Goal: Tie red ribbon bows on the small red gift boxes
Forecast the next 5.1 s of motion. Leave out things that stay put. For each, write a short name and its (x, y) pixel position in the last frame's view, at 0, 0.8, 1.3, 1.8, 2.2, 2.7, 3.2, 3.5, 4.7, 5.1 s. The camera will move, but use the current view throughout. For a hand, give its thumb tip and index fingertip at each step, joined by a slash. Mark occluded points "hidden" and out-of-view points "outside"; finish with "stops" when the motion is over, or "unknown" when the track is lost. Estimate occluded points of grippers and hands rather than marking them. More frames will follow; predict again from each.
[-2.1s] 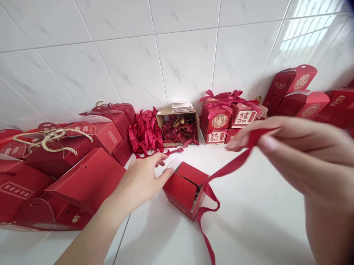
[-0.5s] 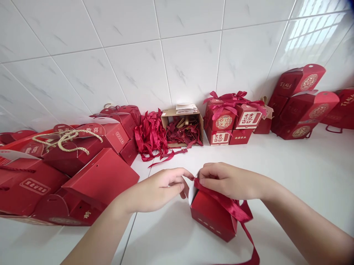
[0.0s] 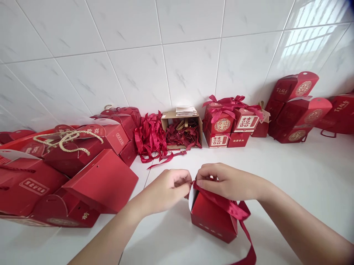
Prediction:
small red gift box: (213, 211) (215, 208) (215, 209) (217, 208) (215, 206) (215, 204) (214, 203) (214, 203) (224, 226) (227, 255)
red satin ribbon: (230, 206) (236, 197) (230, 193) (233, 195) (222, 197) (216, 196) (224, 195) (224, 191) (247, 175) (248, 173)
left hand: (189, 184)/(188, 193) (202, 186)/(196, 186) (203, 188)/(193, 194) (208, 186)/(192, 195) (201, 191)/(182, 200) (192, 194)/(182, 204) (184, 207)/(188, 221) (184, 196)/(181, 176) (188, 134)/(188, 130) (198, 110)/(205, 115)
right hand: (200, 180)/(204, 191) (237, 194)/(239, 199) (238, 193)/(241, 197) (240, 190)/(244, 201) (235, 195)/(248, 208) (233, 196)/(249, 206) (258, 228)/(244, 224) (242, 197)/(232, 187) (285, 128)/(274, 129) (288, 105)/(267, 129)

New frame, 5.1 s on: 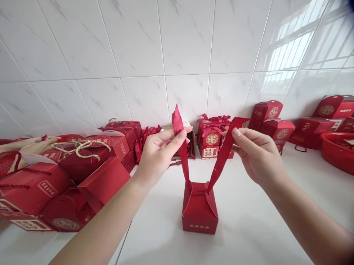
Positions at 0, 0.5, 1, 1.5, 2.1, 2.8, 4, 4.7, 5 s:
small red gift box: (200, 209) (200, 209) (205, 210) (202, 211) (203, 208) (203, 206) (206, 209) (211, 206) (210, 206)
red satin ribbon: (217, 169) (217, 163) (216, 171) (209, 154) (199, 159) (203, 195) (206, 197) (209, 196) (209, 197)
left hand: (187, 132)/(192, 134) (187, 128)/(191, 128) (197, 130)/(198, 122) (215, 149)/(201, 123) (196, 152)/(197, 141) (146, 189)/(157, 189) (201, 200)/(192, 202) (197, 198)/(182, 201) (192, 194)/(173, 197)
right hand: (234, 131)/(228, 143) (234, 124)/(228, 140) (224, 124)/(223, 137) (212, 148)/(216, 161) (218, 160)/(203, 158) (263, 193)/(262, 201) (217, 198)/(226, 208) (226, 196)/(236, 206) (229, 200)/(237, 210)

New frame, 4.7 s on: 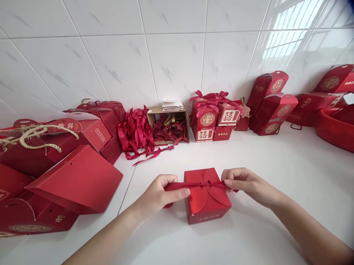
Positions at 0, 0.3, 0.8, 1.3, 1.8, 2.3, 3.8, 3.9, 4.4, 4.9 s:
small red gift box: (206, 196) (204, 196) (210, 199) (208, 204) (203, 204) (202, 202) (198, 213) (198, 212) (200, 211) (206, 209)
red satin ribbon: (204, 185) (203, 186) (226, 190) (220, 181) (209, 180) (203, 180) (204, 168) (201, 180) (201, 182) (206, 178)
left hand: (189, 189)/(172, 193) (183, 184)/(161, 189) (215, 203)/(205, 192) (200, 182)/(202, 189) (193, 178)/(202, 173) (189, 187)/(187, 172) (207, 170)/(213, 156) (204, 165)/(208, 159) (199, 178)/(195, 184) (199, 185)/(199, 186)
right hand: (224, 184)/(234, 193) (227, 188)/(235, 198) (234, 193)/(232, 206) (223, 182)/(220, 191) (220, 188)/(214, 188) (205, 179)/(202, 188) (198, 189)/(196, 199) (199, 188)/(199, 200) (203, 182)/(203, 194) (210, 178)/(214, 174)

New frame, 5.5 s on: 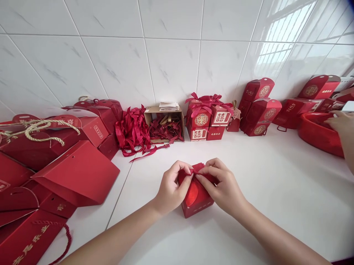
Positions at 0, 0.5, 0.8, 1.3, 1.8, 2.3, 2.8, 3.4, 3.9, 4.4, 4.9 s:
small red gift box: (196, 193) (194, 186) (194, 187) (189, 192) (188, 192) (189, 192) (188, 192) (188, 194) (189, 194) (193, 195) (193, 194)
red satin ribbon: (195, 171) (195, 166) (194, 166) (195, 181) (195, 183) (196, 185) (196, 190) (198, 195) (197, 193) (196, 193) (192, 185)
left hand: (190, 174)/(189, 176) (185, 164)/(182, 162) (194, 170)/(192, 171) (187, 173)/(189, 178) (187, 176)/(190, 181) (188, 178)/(190, 181) (182, 174)/(182, 179) (182, 185)/(182, 182) (188, 179)/(179, 181) (197, 178)/(188, 186) (197, 185)/(184, 181)
right hand: (199, 174)/(196, 177) (198, 167)/(197, 177) (197, 167)/(193, 175) (210, 177)/(206, 180) (211, 184)/(193, 177) (198, 179)/(191, 180) (200, 179)/(186, 185) (202, 184)/(186, 194) (201, 182)/(188, 190) (200, 177)/(198, 179) (206, 168)/(206, 172)

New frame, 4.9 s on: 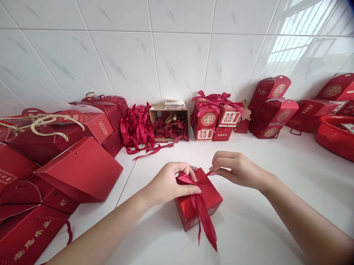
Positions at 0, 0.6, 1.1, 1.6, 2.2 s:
left hand: (202, 190)/(189, 185) (199, 182)/(176, 180) (197, 189)/(184, 186) (196, 179)/(185, 190) (192, 172)/(188, 178)
right hand: (213, 172)/(213, 176) (215, 173)/(215, 179) (223, 190)/(216, 177) (195, 192)/(194, 194) (199, 184)/(202, 191)

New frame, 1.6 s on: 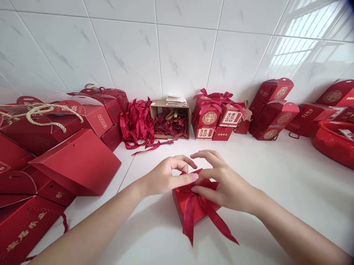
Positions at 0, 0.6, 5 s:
left hand: (197, 176)/(184, 186) (192, 169)/(188, 175) (173, 176)/(177, 163)
right hand: (195, 189)/(193, 191) (199, 181)/(201, 188) unknown

